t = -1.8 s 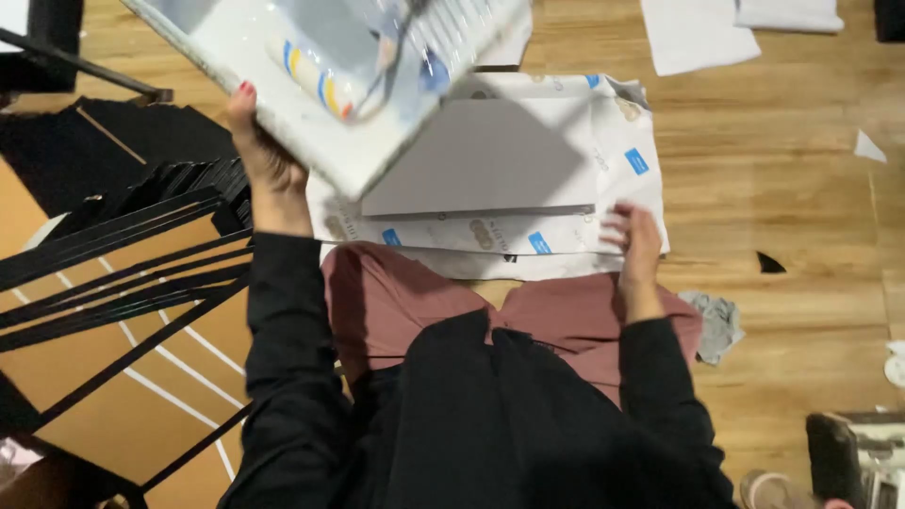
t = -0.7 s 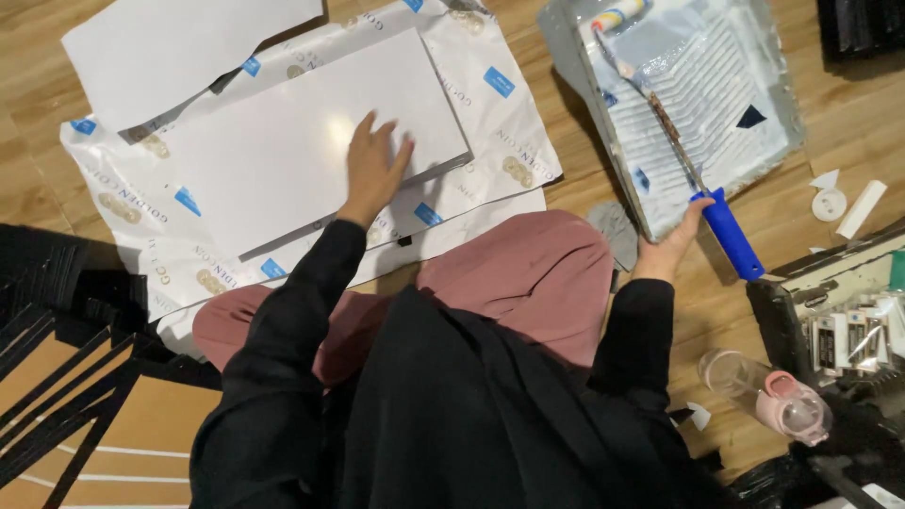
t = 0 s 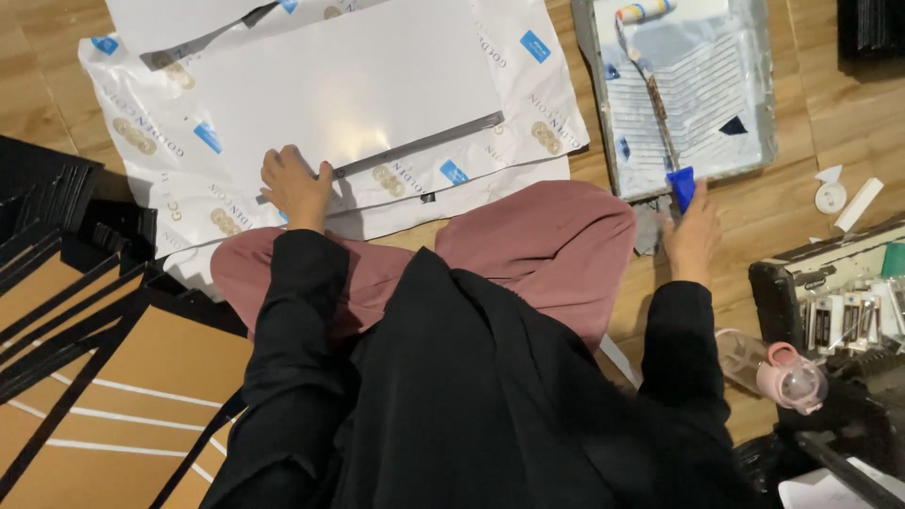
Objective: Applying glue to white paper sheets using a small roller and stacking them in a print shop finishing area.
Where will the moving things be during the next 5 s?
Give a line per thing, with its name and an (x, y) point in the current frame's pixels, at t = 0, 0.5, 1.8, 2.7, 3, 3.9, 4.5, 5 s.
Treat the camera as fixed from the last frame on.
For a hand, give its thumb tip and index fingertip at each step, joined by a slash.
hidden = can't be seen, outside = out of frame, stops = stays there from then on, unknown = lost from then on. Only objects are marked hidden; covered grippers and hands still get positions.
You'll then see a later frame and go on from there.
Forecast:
small roller with blue handle: (665, 127) (693, 159) (508, 144) (485, 143) (485, 143) (535, 141) (437, 103) (568, 93)
grey cloth rag: (648, 226) (648, 226) hidden (834, 165) (742, 118) outside stops
left hand: (323, 165)/(295, 154) (326, 173)/(292, 151) (240, 180)/(223, 167) (223, 168)/(198, 162) (233, 163)/(214, 155) (254, 198)/(233, 189) (247, 203)/(236, 186) (247, 206)/(240, 188)
right hand: (660, 214)/(706, 179) (710, 262)/(724, 210) (579, 161)/(560, 123) (774, 160)/(820, 142) (518, 76)/(538, 28) (565, 157)/(590, 142) (459, 110)/(494, 94) (608, 99)/(655, 79)

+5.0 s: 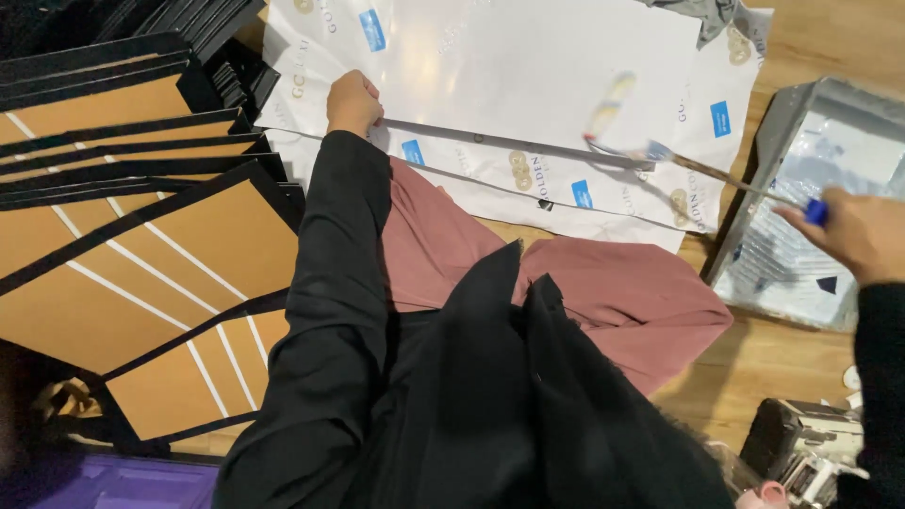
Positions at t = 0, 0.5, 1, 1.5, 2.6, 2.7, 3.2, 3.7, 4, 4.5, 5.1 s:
small roller with blue handle: (728, 181) (616, 136) (555, 157) (583, 172) (543, 126) (555, 144) (555, 113) (542, 87) (646, 188) (616, 129) (656, 147)
white paper sheet: (537, 73) (537, 73) (537, 73) (537, 73) (535, 43) (541, 38) (539, 46) (541, 41) (543, 56) (542, 70) (562, 54)
left hand: (371, 119)/(374, 98) (293, 60)/(289, 55) (263, 70)/(261, 62) (266, 69)/(266, 58) (371, 73)/(367, 71) (378, 90)/(375, 87) (378, 108)/(376, 104) (374, 107)/(372, 103) (378, 109)/(372, 102) (372, 95)/(368, 99) (371, 95)/(367, 97)
right hand: (779, 215)/(833, 222) (645, 155)/(693, 156) (580, 179)/(623, 173) (604, 218)/(650, 212) (567, 165)/(603, 175) (580, 185)/(614, 198) (581, 155)/(619, 160) (564, 127)/(593, 141) (675, 228)/(697, 249) (649, 176)/(674, 195) (685, 194)/(705, 218)

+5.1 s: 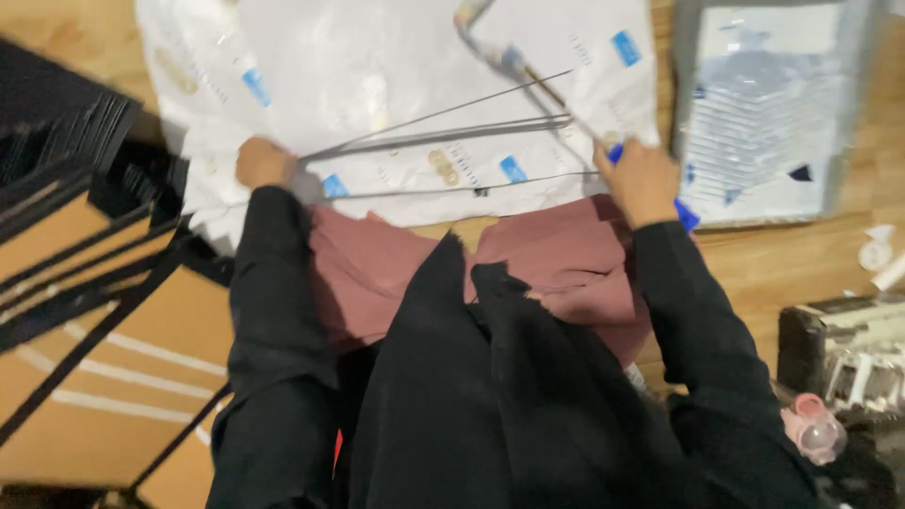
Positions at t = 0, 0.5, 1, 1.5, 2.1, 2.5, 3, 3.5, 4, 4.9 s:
small roller with blue handle: (563, 107) (626, 180) (599, 145) (563, 91) (661, 116) (598, 98) (579, 86) (537, 170) (623, 166) (710, 214)
left hand: (278, 155)/(277, 158) (342, 113)/(312, 71) (275, 144)/(255, 128) (277, 149)/(256, 128) (284, 155)/(259, 146) (286, 159)/(256, 143) (269, 154)/(261, 145) (272, 153)/(264, 152) (281, 150)/(265, 147) (264, 157)/(270, 149)
right hand: (596, 146)/(629, 162) (648, 209)/(690, 242) (632, 145)/(673, 160) (601, 105)/(639, 110) (691, 140)/(729, 177) (620, 134)/(652, 155) (601, 125)/(632, 148) (565, 207)/(599, 206) (645, 232)/(685, 243) (707, 269)/(718, 291)

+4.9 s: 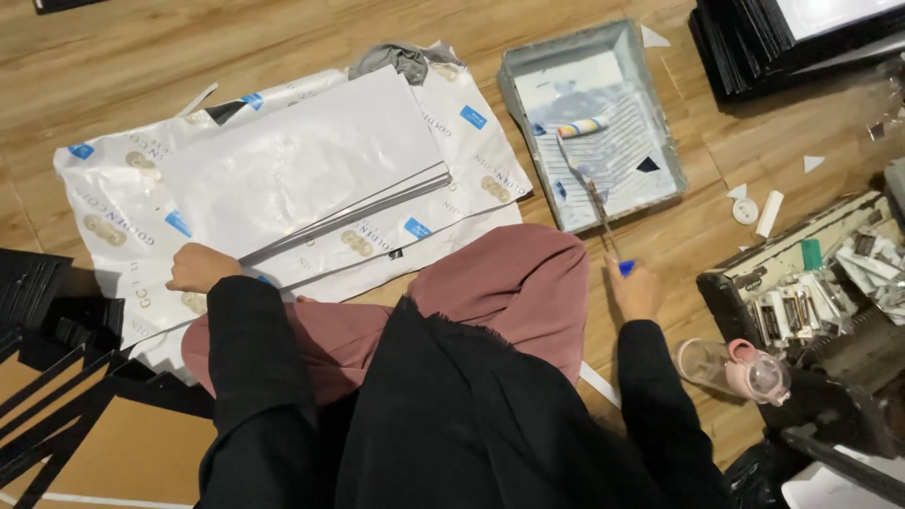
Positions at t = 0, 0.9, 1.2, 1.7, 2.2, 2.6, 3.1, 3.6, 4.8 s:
white paper sheet: (304, 158) (296, 179) (267, 189) (330, 43) (271, 68) (233, 84) (233, 84) (233, 84) hidden
left hand: (200, 273)/(205, 264) (183, 256)/(180, 263) (130, 228)/(125, 246) unknown
right hand: (609, 256)/(631, 273) (488, 109)/(487, 105) (388, 282)/(384, 275) (322, 150)/(337, 91) (328, 9)/outside (422, 124)/(428, 93) (478, 178)/(480, 164) (452, 172)/(447, 173) (604, 255)/(621, 261)

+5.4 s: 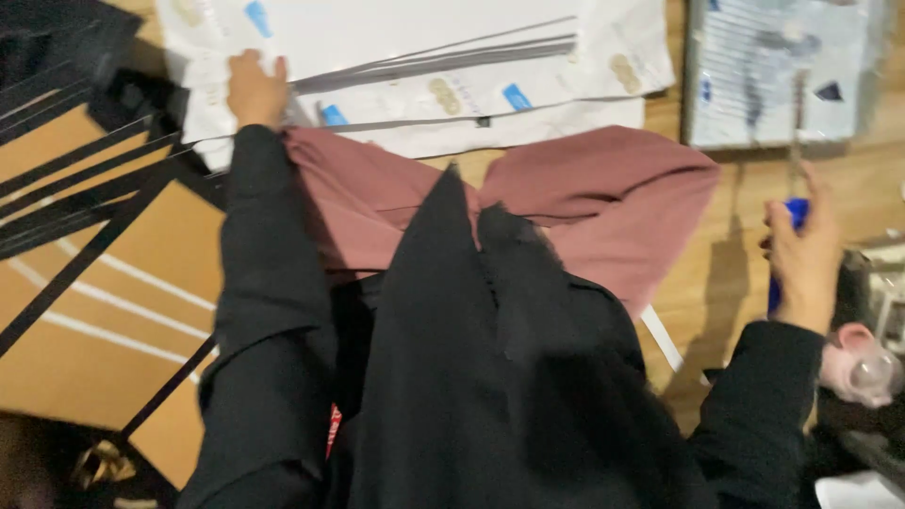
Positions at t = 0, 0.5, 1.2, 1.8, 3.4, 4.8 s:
small roller with blue handle: (797, 148) (747, 75) (757, 73) (444, 22) (485, 49) (499, 89)
left hand: (280, 58)/(262, 59) (268, 59)/(250, 59) (290, 81)/(273, 67) (280, 94)/(270, 81) (136, 70)/(144, 76) unknown
right hand: (776, 206)/(800, 166) (747, 122)/(753, 86) (770, 136)/(790, 82) (478, 18)/(484, 3) (528, 58)/(534, 46) (535, 98)/(549, 100)

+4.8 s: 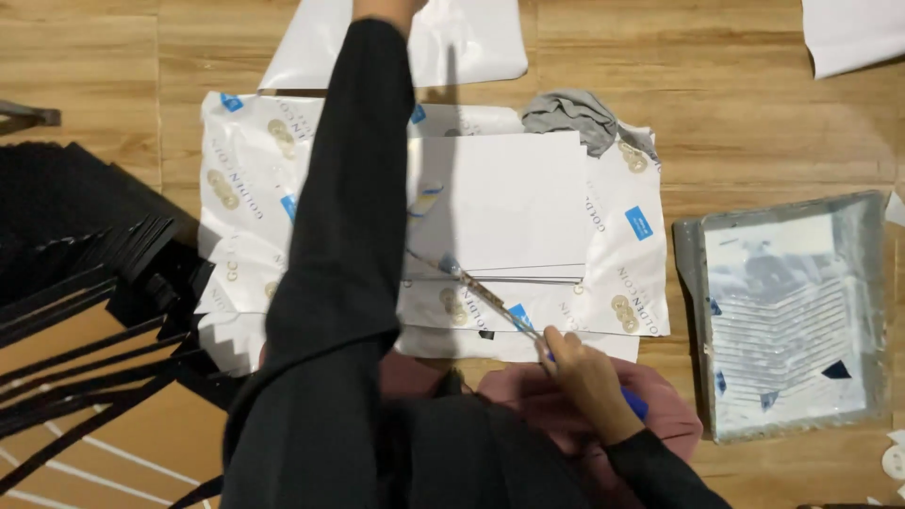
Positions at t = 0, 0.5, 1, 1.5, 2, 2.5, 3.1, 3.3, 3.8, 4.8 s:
small roller with blue handle: (509, 314) (409, 244) (389, 254) (400, 296) (521, 338) (528, 307) (542, 308) (561, 347) (584, 347) (570, 303)
white paper sheet: (474, 202) (474, 202) (474, 202) (474, 202) (474, 202) (453, 189) (445, 190) (443, 185) (442, 193) (433, 205)
right hand: (540, 344)/(553, 349) (446, 280)/(459, 280) (424, 290)/(433, 293) (446, 338)/(444, 318) (545, 400)/(567, 404) (553, 370)/(563, 363) (557, 375)/(569, 371) (576, 417)/(589, 419) (592, 408)/(604, 409) (578, 364)/(586, 366)

